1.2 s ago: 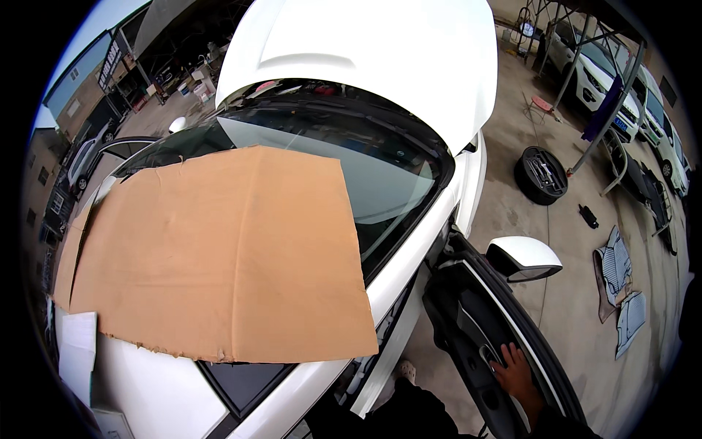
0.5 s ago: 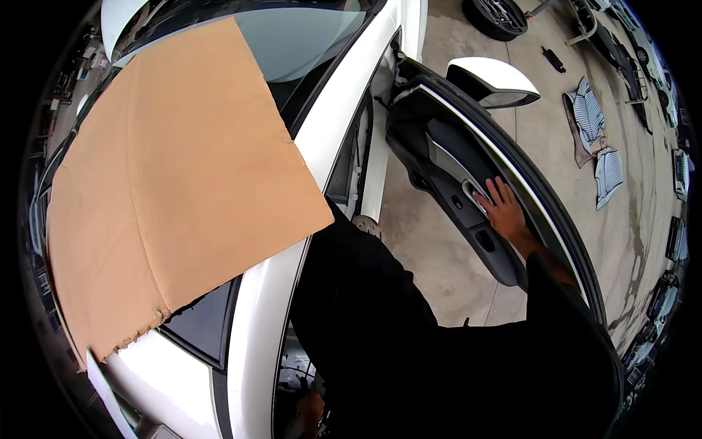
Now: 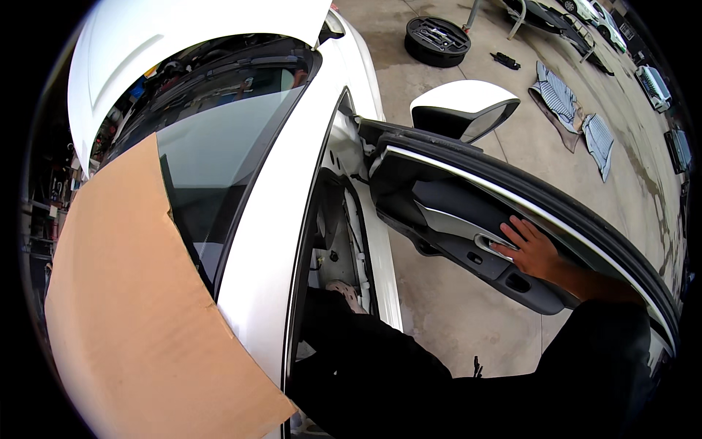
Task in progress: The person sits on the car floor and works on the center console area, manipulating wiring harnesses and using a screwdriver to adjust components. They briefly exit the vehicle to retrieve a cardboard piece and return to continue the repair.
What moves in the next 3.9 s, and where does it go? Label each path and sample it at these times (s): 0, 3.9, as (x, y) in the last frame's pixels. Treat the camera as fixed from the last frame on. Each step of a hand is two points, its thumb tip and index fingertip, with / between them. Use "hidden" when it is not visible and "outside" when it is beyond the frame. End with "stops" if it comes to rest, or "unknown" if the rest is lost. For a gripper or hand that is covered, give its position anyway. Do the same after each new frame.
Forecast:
left hand: (349, 420)/(347, 412) (245, 322)/(245, 321)
right hand: (523, 262)/(503, 247) (580, 180)/(588, 173)

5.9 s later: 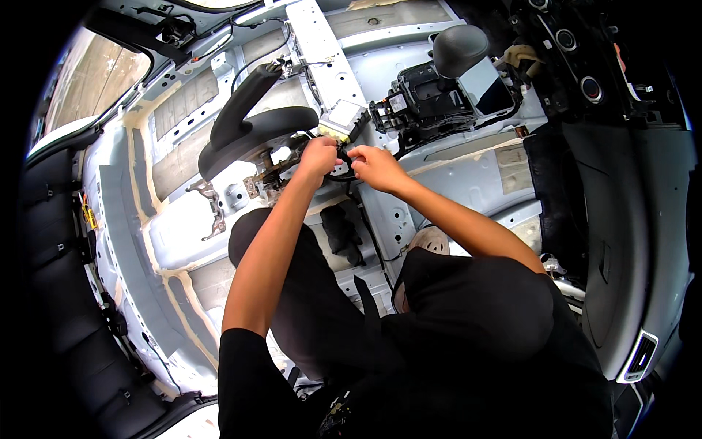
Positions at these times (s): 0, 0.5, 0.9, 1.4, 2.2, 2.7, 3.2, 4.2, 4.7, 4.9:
black wiring harness: (340, 165) (342, 161) (323, 149) (324, 153) (327, 153) (325, 153) (326, 152) (310, 145) (319, 143) (323, 143)
left hand: (335, 149)/(339, 143) (336, 165)/(332, 147) (343, 175)/(339, 147) (365, 174)/(348, 142) (374, 167)/(346, 141) (355, 158)/(343, 146) (348, 150)/(338, 154) (333, 140)/(340, 148) (336, 138)/(344, 148) (342, 145)/(336, 146)
right hand: (353, 164)/(349, 155) (354, 158)/(357, 139) (359, 154)/(362, 132) (339, 130)/(366, 102) (345, 117)/(350, 117) (349, 131)/(354, 134) (356, 143)/(356, 142) (347, 146)/(346, 142) (347, 134)/(344, 133) (346, 130)/(345, 131)

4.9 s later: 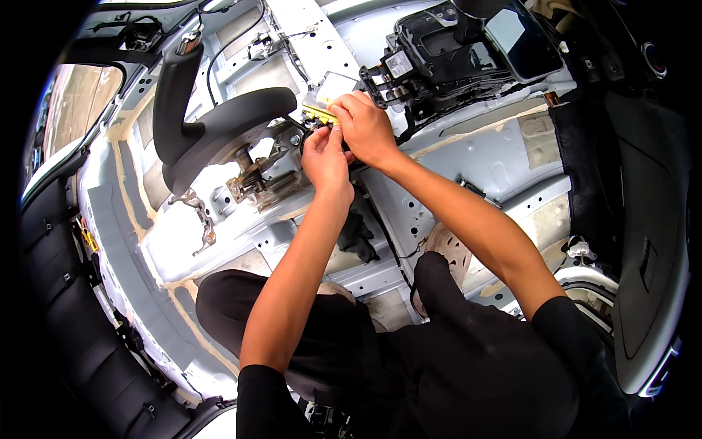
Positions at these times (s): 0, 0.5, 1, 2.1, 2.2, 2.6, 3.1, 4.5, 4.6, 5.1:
left hand: (334, 128)/(328, 128) (338, 145)/(319, 129) (325, 129)/(326, 132) (325, 122)/(328, 130) (326, 122)/(328, 130) (327, 123)/(333, 132) (347, 127)/(345, 137) (333, 147)/(336, 136) (333, 147)/(336, 136) (336, 131)/(334, 140)
right hand: (336, 109)/(335, 110) (339, 108)/(336, 110) (341, 111)/(337, 112) (343, 111)/(339, 113) (343, 112)/(339, 113) (344, 110)/(344, 113) (331, 88)/(332, 94) (350, 107)/(321, 92) (350, 108)/(321, 93) (353, 111)/(328, 95)

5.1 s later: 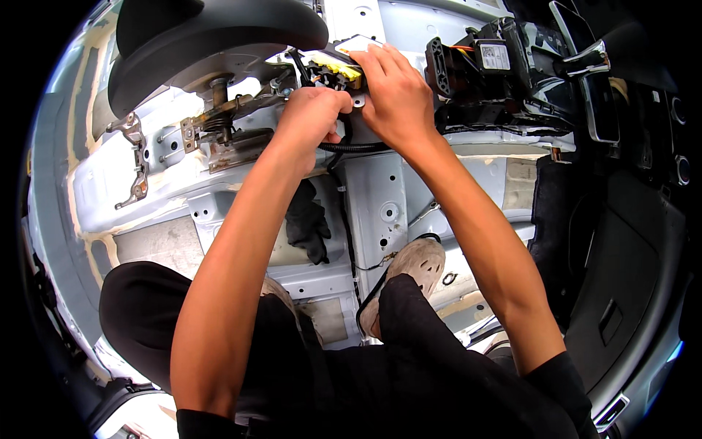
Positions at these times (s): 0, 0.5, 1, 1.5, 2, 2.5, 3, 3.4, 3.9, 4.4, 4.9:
silver control module with yellow connector: (348, 55) (350, 57) (355, 58) (355, 57) (351, 61) (359, 56) (359, 63) (365, 61) (366, 61) (346, 66) (346, 66)
black wiring harness: (322, 82) (321, 85) (316, 94) (324, 97) (308, 93) (317, 89) hidden hidden hidden (318, 115) (318, 115)
left hand: (348, 100)/(342, 109) (343, 86)/(346, 102) (340, 93)/(333, 105) (333, 83)/(339, 109) (340, 75)/(338, 114) (344, 78)/(337, 108) (351, 76)/(344, 101) (356, 74)/(352, 99) (357, 85)/(352, 99) (331, 207)/(345, 192) (36, 182)/(37, 176)
right hand: (374, 86)/(358, 55) (377, 89)/(359, 59) (360, 90)/(363, 63) (359, 71)/(366, 73) (363, 88)/(362, 82) (361, 80)/(365, 76) (369, 78)/(370, 75) (370, 80)/(373, 71) (375, 83)/(376, 73) (410, 72)/(394, 54) outside

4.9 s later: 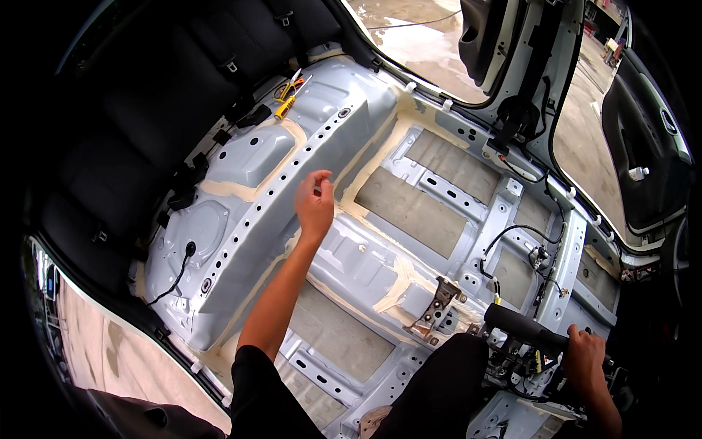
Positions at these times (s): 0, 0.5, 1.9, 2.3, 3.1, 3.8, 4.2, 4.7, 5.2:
yellow-handled screwdriver: (287, 103) (287, 103) (405, 230) (598, 420) (554, 400) (553, 391) (553, 382) hidden hidden
black wiring harness: (524, 379) (524, 379) (524, 379) (524, 379) (523, 360) stops
left hand: (324, 180)/(327, 175) (274, 133)/(262, 113) (360, 230)/(382, 215) (527, 405)/(527, 401) (523, 372)/(535, 351) (525, 370)/(537, 350) (521, 371)/(533, 351) (518, 370)/(518, 362) (515, 373)/(516, 363)
right hand: (571, 351)/(574, 339) (564, 369)/(575, 356) (573, 336)/(565, 298) (585, 436)/(589, 423) (550, 416)/(558, 405) (555, 405)/(559, 393) (558, 399)/(557, 395) (558, 392)/(557, 388) (552, 394)/(551, 389)

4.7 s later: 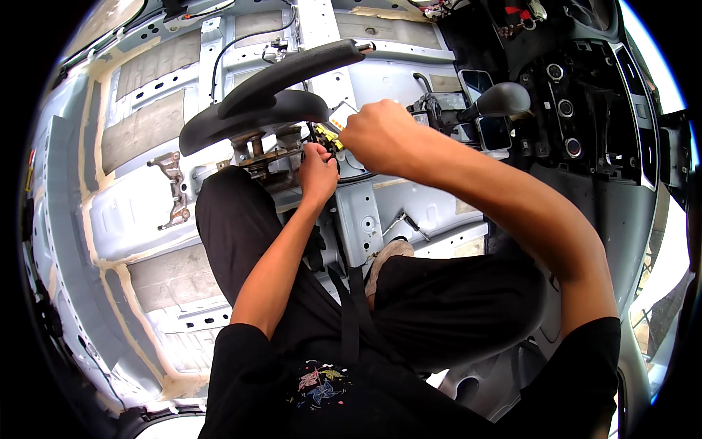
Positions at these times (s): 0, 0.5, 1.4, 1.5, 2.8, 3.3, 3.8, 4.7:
yellow-handled screwdriver: hidden hidden hidden hidden (358, 131) (368, 136) (350, 143) (346, 136)
right hand: (372, 148)/(368, 144) (367, 155)/(362, 150) (351, 154)/(347, 151) (353, 142)/(347, 138) (381, 133)/(379, 126) (398, 144)/(393, 138) (381, 155)/(379, 154) (369, 135)/(366, 127)

